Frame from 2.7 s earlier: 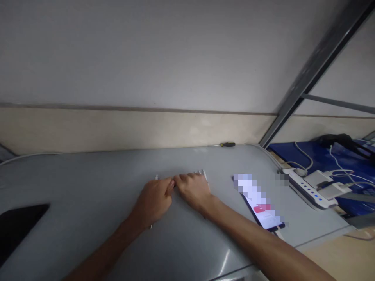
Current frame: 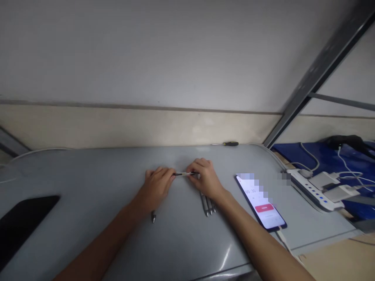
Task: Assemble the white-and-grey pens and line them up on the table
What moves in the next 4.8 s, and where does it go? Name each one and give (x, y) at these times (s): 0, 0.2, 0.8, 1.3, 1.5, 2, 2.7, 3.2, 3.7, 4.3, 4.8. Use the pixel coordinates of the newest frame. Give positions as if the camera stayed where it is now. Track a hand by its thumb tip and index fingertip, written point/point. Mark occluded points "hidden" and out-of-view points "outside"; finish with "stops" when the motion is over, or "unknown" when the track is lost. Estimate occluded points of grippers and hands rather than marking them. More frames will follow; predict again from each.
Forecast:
dark translucent pen: (180, 174) (180, 173) (180, 172) (173, 167) (173, 167) (181, 172) (181, 173) stops
left hand: (174, 175)/(175, 180) (175, 175)/(175, 180) (173, 175)/(180, 172) (167, 170)/(174, 167) (168, 171)/(175, 168) (172, 175)/(179, 173) (175, 175)/(178, 178) (175, 176)/(179, 177) (175, 176)/(179, 177) (174, 175)/(176, 179) (171, 176)/(172, 182)
right hand: (190, 174)/(188, 173) (190, 174)/(186, 171) (194, 171)/(189, 169) (203, 156)/(203, 156) (199, 163)/(200, 161) (194, 171)/(191, 171) (189, 173)/(191, 177) (188, 174)/(192, 177) (187, 175)/(190, 177) (185, 178)/(186, 175) (186, 172)/(188, 184)

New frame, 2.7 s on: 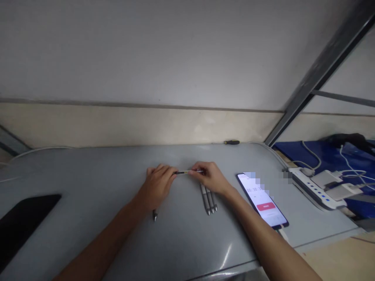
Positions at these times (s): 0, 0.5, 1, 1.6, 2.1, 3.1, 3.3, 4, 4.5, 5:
dark translucent pen: (182, 173) (181, 173) (181, 173) (182, 173) (182, 175) (182, 182) (183, 183) (190, 163) (206, 171) (204, 170)
left hand: (176, 174)/(179, 177) (176, 175)/(179, 177) (176, 175)/(179, 176) (174, 175)/(176, 178) (171, 175)/(173, 182) (168, 180)/(176, 184) (168, 181)/(177, 185) (171, 169)/(175, 169) (167, 166)/(167, 170) (161, 170)/(160, 168)
right hand: (190, 172)/(192, 176) (189, 173)/(193, 176) (188, 175)/(191, 176) (186, 177)/(187, 175) (186, 171)/(189, 183) (179, 184)/(181, 185) (179, 184)/(180, 189) (197, 156)/(197, 159) (206, 152)/(206, 151) (202, 155)/(202, 150)

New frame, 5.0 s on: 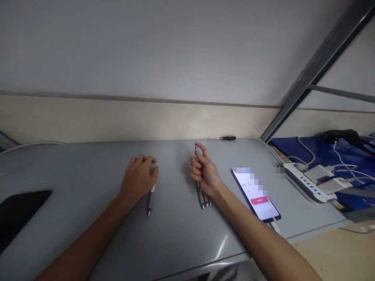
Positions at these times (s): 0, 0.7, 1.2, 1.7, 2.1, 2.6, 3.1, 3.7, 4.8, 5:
dark translucent pen: (197, 166) (199, 167) (198, 168) (189, 172) (189, 179) (195, 190) stops
white-and-grey pen: (152, 195) (151, 194) (151, 193) (151, 194) (152, 193) (152, 193) (152, 192) (172, 173) (165, 166) (168, 165)
left hand: (155, 167)/(155, 165) (158, 168)/(156, 170) (159, 171)/(157, 170) (159, 171)/(157, 169) (158, 171)/(157, 169) (159, 171)/(158, 169) (158, 177)/(160, 170) (176, 176)/(175, 171) (159, 166)/(161, 173) (163, 165)/(165, 171)
right hand: (196, 151)/(196, 146) (199, 151)/(199, 148) (196, 152)/(197, 149) (189, 156)/(185, 154) (182, 170)/(187, 165) (188, 174)/(188, 167) (187, 174)/(187, 165) (180, 166)/(181, 170) (183, 164)/(184, 169) (184, 164)/(183, 160)

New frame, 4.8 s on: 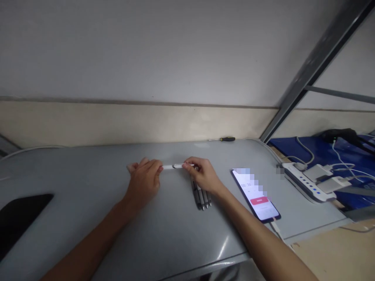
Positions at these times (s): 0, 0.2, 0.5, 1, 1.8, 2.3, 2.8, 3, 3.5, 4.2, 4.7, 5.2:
white-and-grey pen: (165, 167) (167, 166) (169, 166) (169, 166) (172, 168) (174, 167) (167, 162) (167, 162) (167, 163) (167, 163) (174, 166) (173, 171)
left hand: (159, 166)/(161, 174) (163, 166)/(164, 172) (165, 167)/(167, 170) (167, 169)/(168, 170) (167, 169)/(167, 175) (168, 171)/(173, 170) (164, 165)/(169, 164) (164, 165)/(169, 165) (163, 166)/(169, 165) (163, 166)/(168, 165) (166, 170)/(172, 169) (170, 174)/(170, 178)
right hand: (183, 165)/(183, 170) (183, 165)/(182, 161) (185, 165)/(184, 159) (186, 164)/(186, 170) (185, 168)/(183, 168) (191, 169)/(186, 167) (196, 156)/(196, 153) (198, 154)/(196, 151) (199, 151)/(197, 151) (195, 162)/(192, 160) (189, 167)/(184, 164) (184, 172)/(181, 170)

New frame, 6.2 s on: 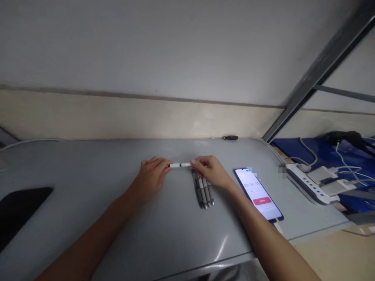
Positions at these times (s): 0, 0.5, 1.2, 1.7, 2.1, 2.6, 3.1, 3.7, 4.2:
white-and-grey pen: (173, 165) (173, 164) (173, 165) (173, 165) (173, 165) (173, 166) (175, 166) (209, 168) (208, 168)
left hand: (169, 167)/(171, 170) (169, 166)/(172, 169) (170, 167)/(173, 168) (170, 167)/(173, 168) (170, 167)/(172, 170) (168, 168)/(167, 175) (171, 168)/(171, 175) (173, 170)/(175, 175) (170, 171)/(169, 177)
right hand: (192, 161)/(194, 172) (190, 165)/(191, 161) (189, 166)/(193, 165) (190, 164)/(192, 161) (189, 167)/(191, 163) (188, 168)/(187, 164) (190, 161)/(193, 169) (207, 148)/(208, 145) (208, 148)/(208, 145)

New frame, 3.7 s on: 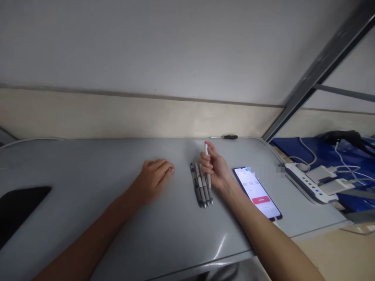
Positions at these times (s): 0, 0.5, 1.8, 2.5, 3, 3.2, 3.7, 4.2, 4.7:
white-and-grey pen: (208, 168) (208, 168) (208, 167) (200, 165) (183, 173) (176, 178) (181, 179) (185, 187) (185, 188)
left hand: (173, 170)/(174, 175) (169, 170)/(168, 177) (167, 169)/(164, 176) (166, 169)/(164, 176) (173, 171)/(173, 173) (174, 173)/(172, 172) (179, 184)/(185, 175) (184, 193)/(187, 182) (185, 196)/(185, 182)
right hand: (207, 148)/(207, 144) (208, 147)/(208, 145) (208, 147)/(210, 146) (202, 149)/(198, 143) (199, 147)/(184, 151) (201, 144)/(185, 150) (210, 143)/(204, 148) (206, 148)/(203, 152) (205, 150)/(202, 154)

